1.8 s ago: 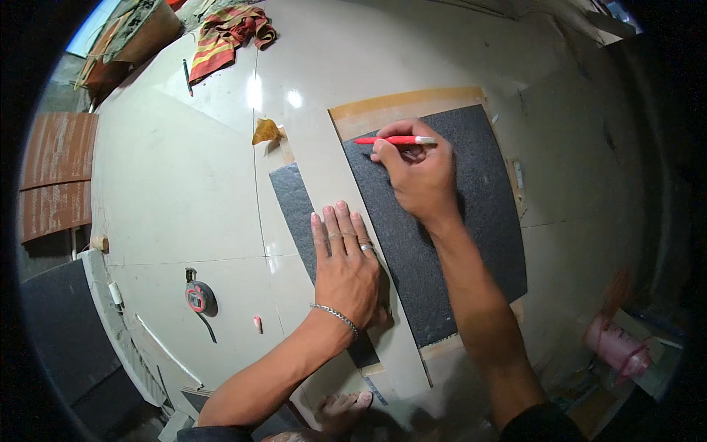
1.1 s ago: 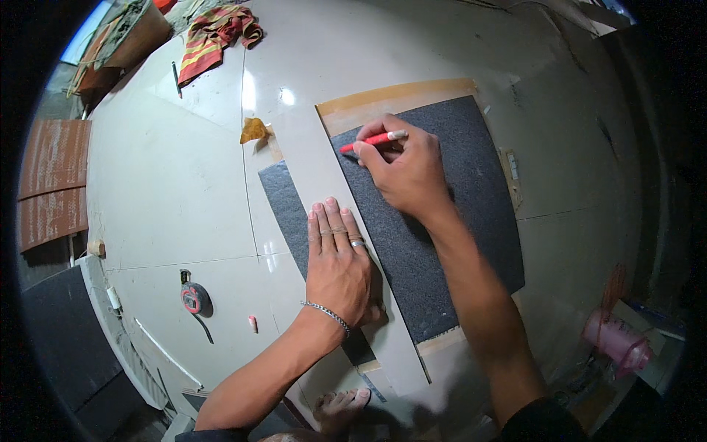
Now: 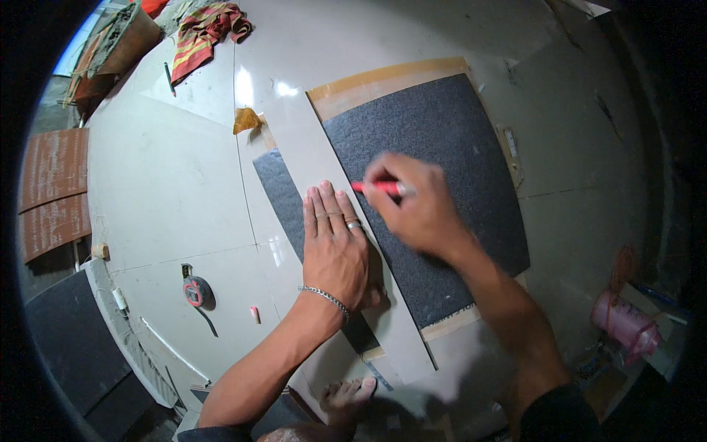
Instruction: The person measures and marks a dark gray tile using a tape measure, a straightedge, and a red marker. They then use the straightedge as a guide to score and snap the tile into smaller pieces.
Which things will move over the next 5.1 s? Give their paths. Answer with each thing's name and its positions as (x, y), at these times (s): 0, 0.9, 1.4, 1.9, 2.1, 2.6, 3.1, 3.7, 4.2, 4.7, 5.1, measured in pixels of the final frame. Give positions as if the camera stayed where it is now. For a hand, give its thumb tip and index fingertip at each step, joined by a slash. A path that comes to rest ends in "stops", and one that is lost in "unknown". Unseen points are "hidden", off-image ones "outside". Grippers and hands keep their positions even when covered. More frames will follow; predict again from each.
red marker: (382, 188) (402, 238) (429, 299) (433, 317) (444, 349) (444, 336) (431, 312) (402, 241) (445, 349) (397, 228) (334, 84)
long beige straightedge strip: (340, 223) (343, 229) (348, 241) (349, 241) (350, 243) (350, 243) (349, 243) (347, 239) (349, 237) stops
left hand: (362, 265)/(337, 190) (352, 265)/(334, 188) (346, 273)/(329, 190) (352, 280)/(331, 192) (350, 283)/(330, 192) (351, 286)/(329, 193) (351, 278)/(329, 193) (352, 267)/(329, 189) (360, 269)/(333, 194) (359, 261)/(335, 191) (363, 273)/(336, 194)
right hand: (372, 185)/(375, 181) (396, 235)/(405, 232) (421, 303)/(428, 300) (425, 317)/(431, 314) (441, 350)/(445, 346) (439, 336)/(443, 334) (426, 312)/(431, 310) (396, 253)/(403, 250) (439, 348)/(440, 352) (392, 238)/(399, 235) (324, 97)/(329, 96)

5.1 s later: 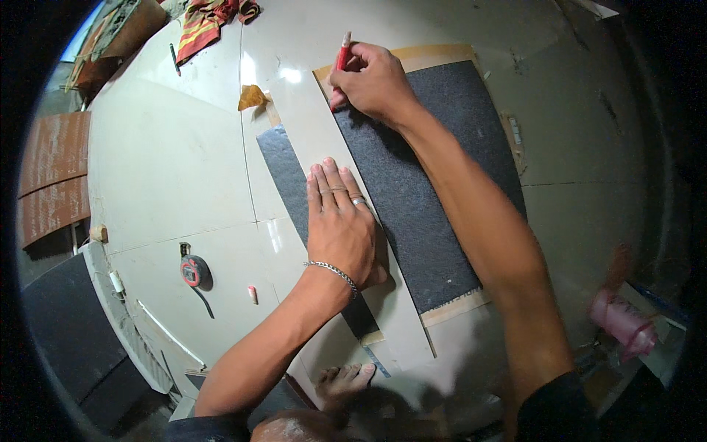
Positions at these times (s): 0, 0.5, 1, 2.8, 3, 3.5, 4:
red marker: (341, 64) (359, 84) (428, 270) (324, 369) (322, 361) (302, 349) (288, 342)
long beige straightedge strip: (349, 212) (344, 215) (350, 216) (223, 312) (221, 303) (205, 296) (205, 288)
left hand: (363, 254)/(339, 173) (368, 252)/(341, 170) (365, 249)/(339, 171) (165, 140)/(154, 152) (160, 111)/(154, 117) (194, 172)/(190, 175) (218, 195)/(192, 198)
right hand: (330, 76)/(335, 76) (343, 94)/(349, 85) (422, 273)/(427, 269) (303, 380)/(325, 352) (289, 366)/(318, 350) (275, 349)/(303, 344) (274, 348)/(294, 342)

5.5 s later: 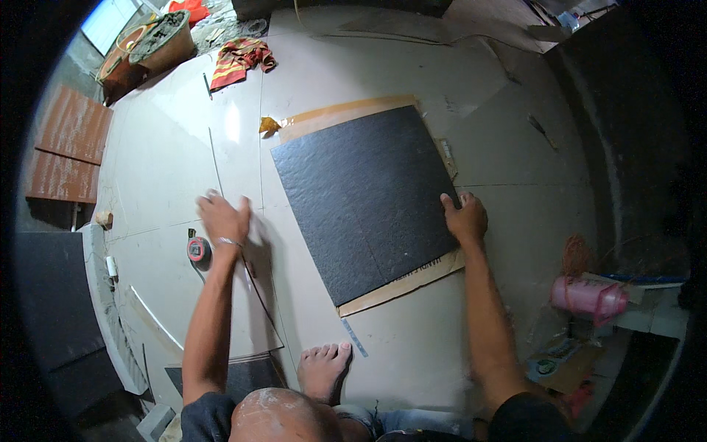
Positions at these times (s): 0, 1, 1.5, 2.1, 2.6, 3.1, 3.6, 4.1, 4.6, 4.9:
red marker: (464, 200) (466, 201) (540, 234) (537, 239) (536, 229) (532, 228) (439, 282) (257, 349) stops
dark gray square tile: (368, 199) (372, 197) (488, 191) (497, 194) (502, 191) (498, 189) (501, 191) stops
dark gray square tile: (243, 381) (243, 381) (243, 381) (243, 381) (243, 381) (243, 381) (243, 381) (235, 425) (237, 413) (240, 414)
left hand: (242, 198)/(213, 197) (300, 226)/(285, 234) (437, 176)/(425, 177) (457, 180)/(444, 175) (462, 179)/(450, 174) (462, 184)/(449, 177) (471, 206)/(467, 198) (270, 430)/(272, 438) (279, 431)/(288, 440) (280, 435)/outside
right hand: (444, 196)/(464, 197) (447, 193)/(464, 201) (534, 217)/(535, 236) (533, 222)/(533, 237) (535, 218)/(537, 228) (533, 221)/(533, 233) (518, 162)/(521, 166) (251, 361)/(239, 338) (268, 365)/(257, 346) (261, 364)/(257, 344)

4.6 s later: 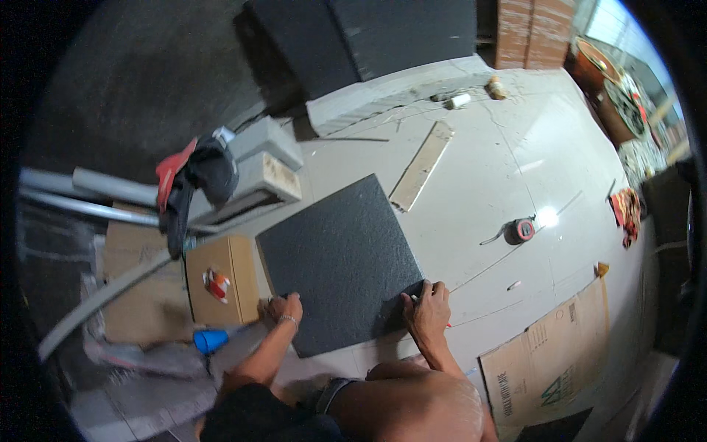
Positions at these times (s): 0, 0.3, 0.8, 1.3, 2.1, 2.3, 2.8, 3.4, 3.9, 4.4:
red marker: (425, 290) (422, 289) (480, 303) (576, 370) hidden hidden (625, 385) (598, 357) (572, 379) (544, 399)
dark gray square tile: (340, 267) (337, 269) (376, 255) (544, 251) (651, 389) (637, 401) (560, 363) (540, 343) stops
left hand: (295, 295)/(278, 301) (286, 293)/(266, 298) (288, 281)/(294, 278) (415, 236)/(430, 232) (604, 290)/(613, 250) (619, 305)/(618, 298) (563, 274)/(533, 284) (549, 269)/(527, 279) (544, 285)/(529, 272) (538, 288)/(531, 280)
right hand: (406, 298)/(425, 287) (407, 292)/(428, 286) (457, 289)/(478, 304) (580, 339)/(575, 362) unknown

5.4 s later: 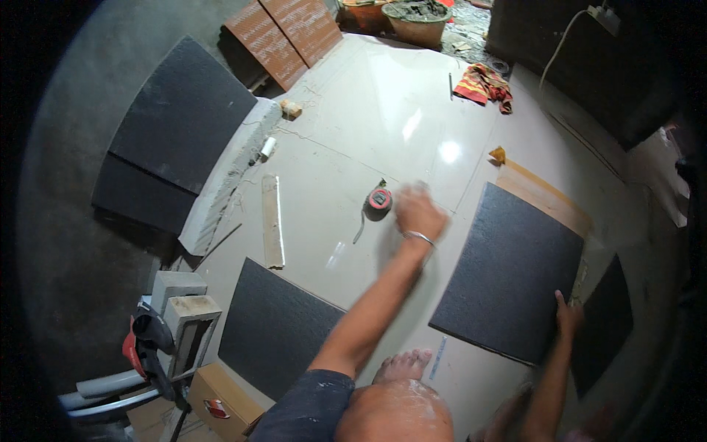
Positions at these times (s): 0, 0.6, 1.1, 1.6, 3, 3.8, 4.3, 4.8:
red marker: hidden (486, 332) (537, 381) (544, 371) (544, 379) (497, 337) stops
red and gray tape measure: (379, 201) (484, 295) (437, 305) (433, 304) (417, 301) stops
left hand: (434, 211)/(418, 190) (477, 293)/(469, 293) (430, 305)/(419, 306) (431, 316)/(413, 313) (414, 315)/(403, 307) stops
right hand: (556, 294)/(576, 301) (491, 287)/(486, 286) (540, 357)/(539, 356) (537, 356)/(537, 357) (558, 350)/(545, 354) (480, 336)/(485, 332) stops

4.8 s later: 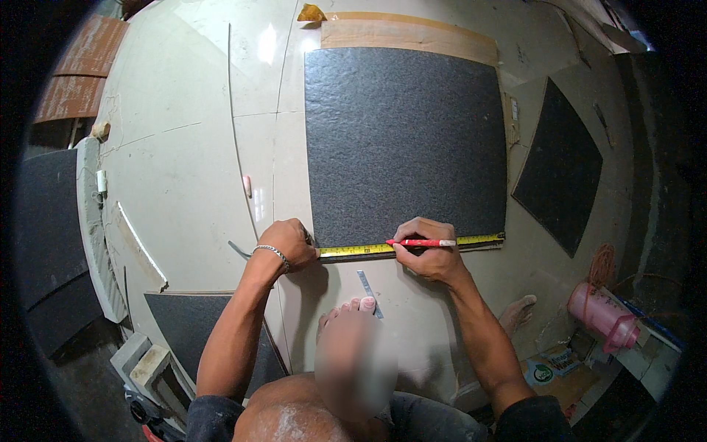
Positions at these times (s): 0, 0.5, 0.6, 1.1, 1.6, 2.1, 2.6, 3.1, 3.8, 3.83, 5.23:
red marker: (421, 242) (421, 241) (421, 240) (422, 239) (453, 228) (584, 231) (553, 198) (534, 160) (414, 45) (412, 45) (411, 51)
red and gray tape measure: (305, 241) (304, 241) (304, 240) (304, 240) (305, 241) (267, 104) (285, 78) (283, 76) (287, 78) stops
left hand: (310, 252)/(296, 249) (311, 253)/(294, 247) (311, 253)/(294, 247) (312, 253)/(295, 249) (314, 255)/(296, 251) (290, 103)/(278, 116) (302, 83)/(286, 87) (302, 80)/(285, 86) (305, 81)/(286, 84) (305, 80)/(286, 84) (305, 77)/(292, 80)
right hand: (399, 246)/(402, 240) (398, 244)/(402, 238) (398, 244)/(402, 238) (398, 243)/(403, 237) (425, 231)/(430, 224) (573, 232)/(577, 220) (536, 199)/(542, 190) (515, 161)/(519, 154) (386, 54)/(389, 51) (385, 55)/(388, 53) (386, 60)/(390, 58)

